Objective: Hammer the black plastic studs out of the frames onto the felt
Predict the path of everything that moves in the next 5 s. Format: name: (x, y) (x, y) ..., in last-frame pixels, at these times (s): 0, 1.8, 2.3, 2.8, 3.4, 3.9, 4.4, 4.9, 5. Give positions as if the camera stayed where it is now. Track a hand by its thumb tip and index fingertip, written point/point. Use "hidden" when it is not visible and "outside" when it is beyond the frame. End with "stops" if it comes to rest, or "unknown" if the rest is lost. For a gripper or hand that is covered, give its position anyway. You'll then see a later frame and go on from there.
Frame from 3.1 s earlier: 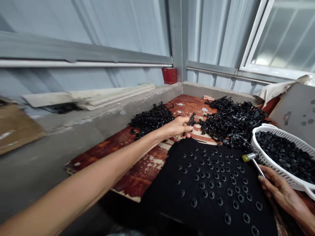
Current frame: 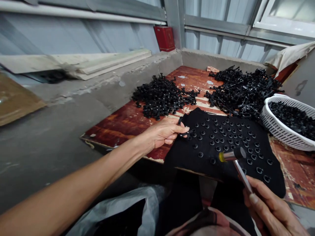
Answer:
small mallet with yellow and black tips: hidden hidden hidden (239, 168) (211, 137) (206, 137) (204, 136) (237, 159) (239, 160)
black plastic frame with arms: (184, 130) (186, 132) (186, 132) (186, 131) (186, 131) (186, 131) (186, 133) (186, 138) (186, 138)
left hand: (193, 131)/(183, 129) (189, 131)/(184, 131) (189, 132)/(184, 131) (190, 132)/(183, 128) (190, 131)/(185, 128) (190, 133)/(185, 130) (193, 133)/(185, 131) (189, 140)/(183, 136) (189, 140)/(183, 136)

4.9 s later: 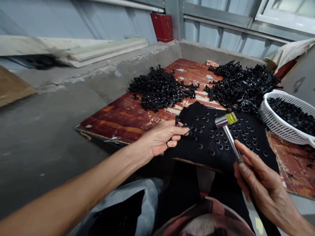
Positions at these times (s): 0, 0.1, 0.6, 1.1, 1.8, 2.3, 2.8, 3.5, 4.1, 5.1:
small mallet with yellow and black tips: (235, 149) (237, 151) (236, 157) (235, 158) (231, 157) (229, 157) (214, 143) (211, 142) (216, 143) (226, 133)
black plastic frame with arms: (186, 130) (185, 130) (185, 131) (185, 131) (184, 131) (184, 131) (184, 130) (184, 128) (185, 129) (185, 143)
left hand: (188, 132)/(183, 128) (189, 132)/(183, 127) (189, 132)/(180, 130) (189, 133)/(181, 130) (189, 133)/(180, 130) (189, 133)/(181, 130) (190, 131)/(181, 129) (190, 132)/(181, 128) (190, 132)/(181, 127) (192, 142)/(185, 140)
right hand: (238, 165)/(232, 144) (241, 167)/(234, 147) (242, 174)/(235, 152) (241, 176)/(234, 152) (237, 174)/(230, 151) (235, 173)/(227, 151) (228, 166)/(214, 143) (227, 166)/(211, 141) (227, 165)/(215, 140) (218, 146)/(215, 148)

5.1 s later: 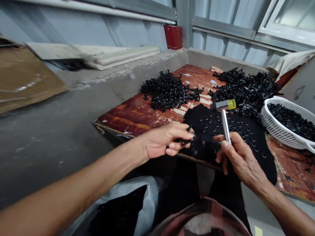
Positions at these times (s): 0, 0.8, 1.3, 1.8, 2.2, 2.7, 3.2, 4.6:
small mallet with yellow and black tips: (226, 132) (224, 164) (243, 176) (240, 175) (239, 175) (239, 176) (232, 167) (224, 147)
black plastic frame with arms: (190, 139) (180, 159) (184, 153) (182, 149) (183, 150) (184, 150) stops
left hand: (196, 138)/(190, 137) (197, 150)/(191, 149) (193, 146)/(191, 144) (195, 142)/(190, 145) (195, 143)/(192, 147) stops
right hand: (219, 142)/(216, 145) (215, 170)/(209, 169) (235, 180)/(231, 181) (233, 179)/(229, 180) (233, 180)/(228, 182) (233, 181)/(228, 182) (233, 178)/(228, 160) (238, 170)/(226, 143)

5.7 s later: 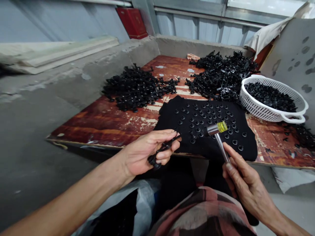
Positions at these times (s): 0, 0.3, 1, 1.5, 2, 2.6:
small mallet with yellow and black tips: (224, 153) (227, 155) (224, 156) (223, 154) (219, 152) (206, 143)
black plastic frame with arms: (163, 148) (186, 151) (189, 150) stops
left hand: (180, 137)/(176, 141) (189, 154)/(178, 165) (192, 145)/(174, 159) (191, 146)/(174, 159) (191, 151)/(179, 159) (190, 150)/(179, 160)
right hand: (227, 165)/(223, 144) (230, 167)/(226, 146) (228, 167)/(223, 147) (227, 167)/(220, 147) (223, 166)/(216, 142) (224, 164)/(208, 141)

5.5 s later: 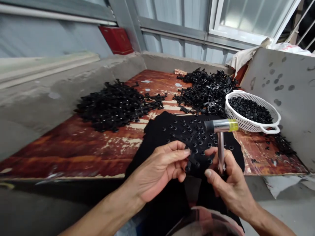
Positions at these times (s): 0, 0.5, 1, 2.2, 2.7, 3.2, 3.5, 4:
small mallet with yellow and black tips: (221, 154) (212, 193) (208, 173) (251, 190) (249, 190) (237, 176) (227, 167) (229, 166)
black plastic frame with arms: (190, 154) (179, 203) (195, 214) (202, 174) (204, 174) (202, 175) stops
left hand: (194, 154)/(185, 153) (184, 199)/(179, 212) (200, 195)/(196, 204) (210, 164)/(201, 175) (212, 164)/(202, 175) (209, 164)/(200, 174) stops
right hand: (208, 168)/(207, 157) (199, 198)/(200, 212) (195, 182)/(196, 183) (247, 192)/(238, 186) (246, 193)/(236, 188) (242, 196)/(240, 170) (243, 197)/(232, 167) (249, 195)/(239, 167)

